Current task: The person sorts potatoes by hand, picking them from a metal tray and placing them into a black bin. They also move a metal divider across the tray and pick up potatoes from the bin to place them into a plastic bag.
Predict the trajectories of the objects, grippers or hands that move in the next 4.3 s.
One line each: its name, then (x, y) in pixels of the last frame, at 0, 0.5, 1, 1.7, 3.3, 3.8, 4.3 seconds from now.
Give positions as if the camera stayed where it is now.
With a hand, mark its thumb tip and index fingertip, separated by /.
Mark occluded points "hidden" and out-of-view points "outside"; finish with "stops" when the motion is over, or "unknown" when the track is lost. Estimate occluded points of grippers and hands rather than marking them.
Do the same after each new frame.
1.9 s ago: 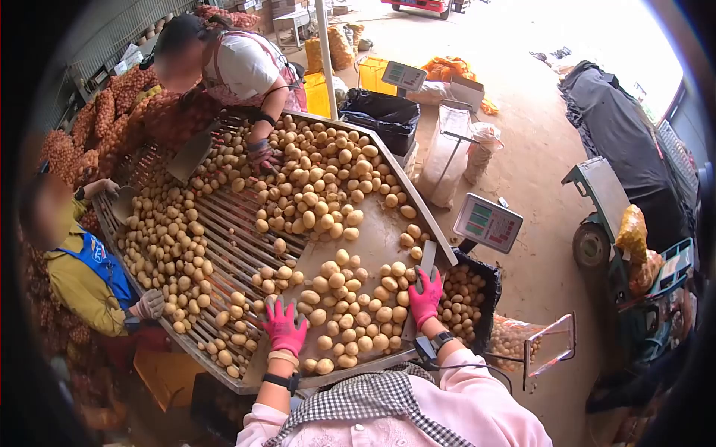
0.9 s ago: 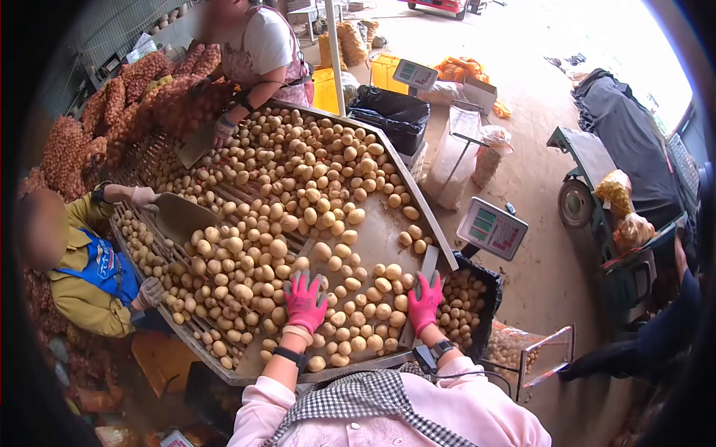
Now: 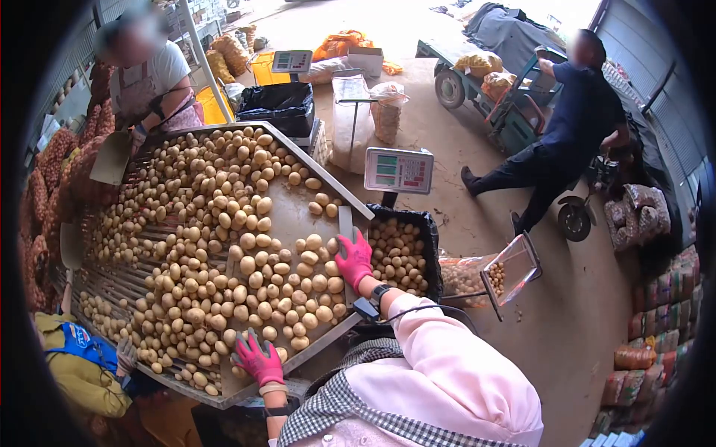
metal divider bar: (348, 244) (346, 249) (337, 253) (327, 229) hidden hidden hidden
handful of potatoes: hidden hidden hidden (249, 341) (218, 391) (242, 434) outside
handful of potatoes: hidden hidden hidden hidden hidden (216, 409) outside
left hand: (269, 345)/(250, 331) (286, 347)/(275, 332) (251, 350)/(231, 342) (234, 332)/(240, 326) (210, 405)/(203, 382) outside/(224, 432) outside
right hand: (337, 256)/(339, 236) (335, 256)/(336, 235) (319, 255)/(318, 234) (240, 257)/(227, 243) (228, 349)/(216, 335) (209, 407)/(220, 414) outside

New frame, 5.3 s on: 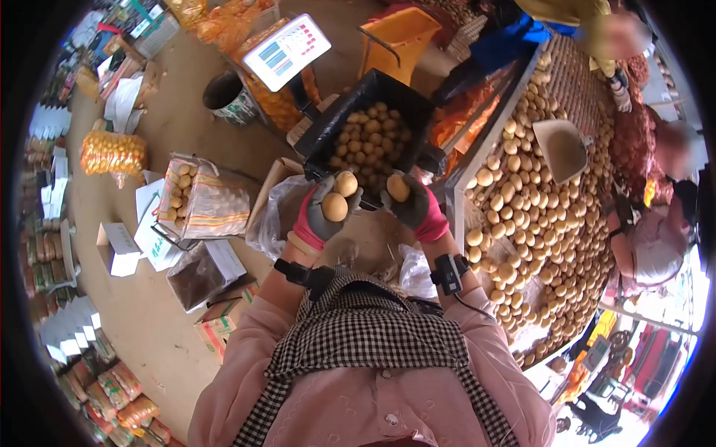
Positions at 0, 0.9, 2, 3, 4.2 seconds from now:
handful of potatoes: (340, 196) (364, 201) (355, 212) (389, 189) (356, 179)
handful of potatoes: (398, 188) (399, 233) (411, 177) (402, 222) hidden
left hand: (341, 185)/(345, 174) (367, 192)/(373, 184) (372, 216)/(370, 195) (383, 201)/(387, 179) (348, 166)/(372, 173)
right hand: (404, 175)/(394, 170) (399, 225)/(398, 205) (429, 167)/(406, 160) (403, 206)/(395, 196) (432, 212)/(416, 205)

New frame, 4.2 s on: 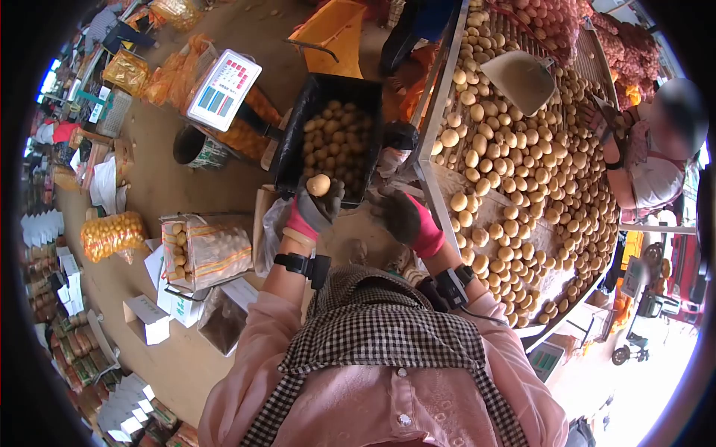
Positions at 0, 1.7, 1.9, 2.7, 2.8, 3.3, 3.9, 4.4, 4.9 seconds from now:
pair of large potatoes: hidden hidden hidden hidden hidden hidden hidden (498, 208) (508, 249)
left hand: (308, 176)/(332, 175) (258, 284)/(262, 276) (280, 286)/(282, 280) (394, 227)/(399, 226) (423, 226)/(424, 226) (473, 223)/(474, 226) (527, 178)/(529, 184) (499, 187)/(508, 196) (520, 225)/(517, 237)
right hand: (399, 193)/(382, 191) (394, 207)/(390, 191) (397, 205)/(391, 190) (444, 247)/(447, 226) (454, 255)/(458, 233) (550, 189)/(569, 175) (554, 176)/(559, 162) (576, 162)/(582, 157) (524, 241)/(530, 219)

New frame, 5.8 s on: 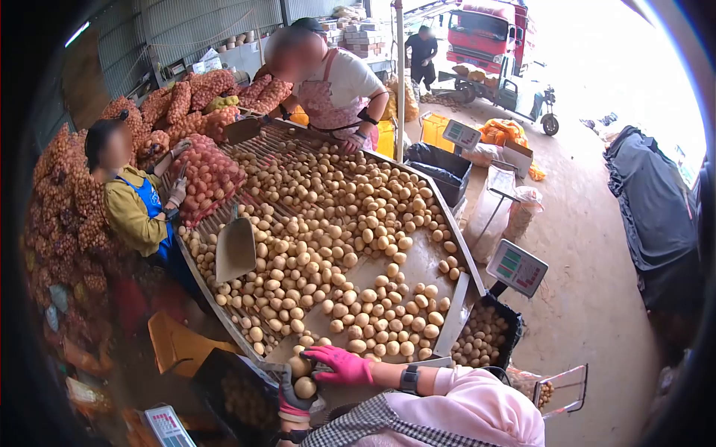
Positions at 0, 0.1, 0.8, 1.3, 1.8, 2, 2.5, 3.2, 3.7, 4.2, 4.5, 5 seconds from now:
pair of large potatoes: (302, 378) (281, 382) (220, 413) (204, 446) hidden hidden hidden hidden hidden hidden hidden hidden
left hand: (282, 366)/(304, 360) (260, 373)/(280, 367) (203, 416)/(212, 401) outside/(194, 439) (171, 421)/(174, 410) (240, 400)/(246, 394) (319, 376)/(316, 368) (318, 351)/(297, 330) (366, 355)/(346, 335) (375, 364)/(353, 335) (384, 361)/(367, 329) (403, 345)/(388, 316)
right hand: (319, 377)/(306, 353) (321, 379)/(311, 356) (341, 377)/(333, 363) (347, 374)/(339, 362) (345, 377)/(337, 367) (363, 374)/(360, 358) (444, 386)/(451, 371) (477, 396)/(484, 382) (469, 369)/(476, 354) (444, 332)/(456, 315) (443, 325)/(455, 308) (447, 326)/(461, 313)

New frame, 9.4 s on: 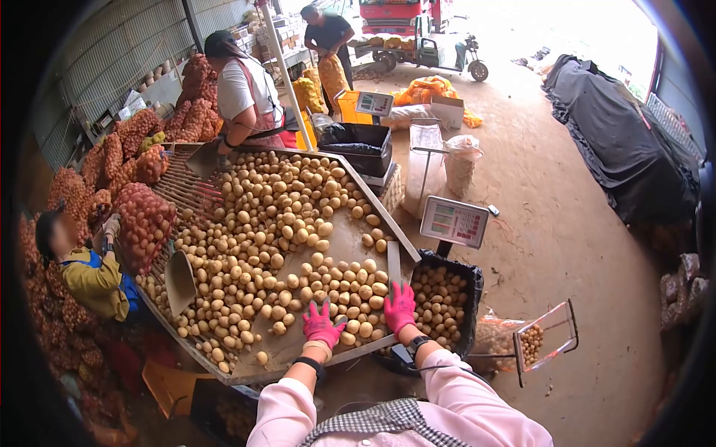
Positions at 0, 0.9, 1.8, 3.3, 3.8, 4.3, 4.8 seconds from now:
left hand: (346, 322)/(327, 300) (345, 322)/(327, 299) (344, 325)/(326, 301) (380, 370)/(358, 345) (388, 375)/(364, 347) (392, 378)/(371, 352) (338, 360)/(324, 347)
right hand: (385, 300)/(394, 282) (385, 300)/(393, 282) (437, 324)/(438, 315) unknown

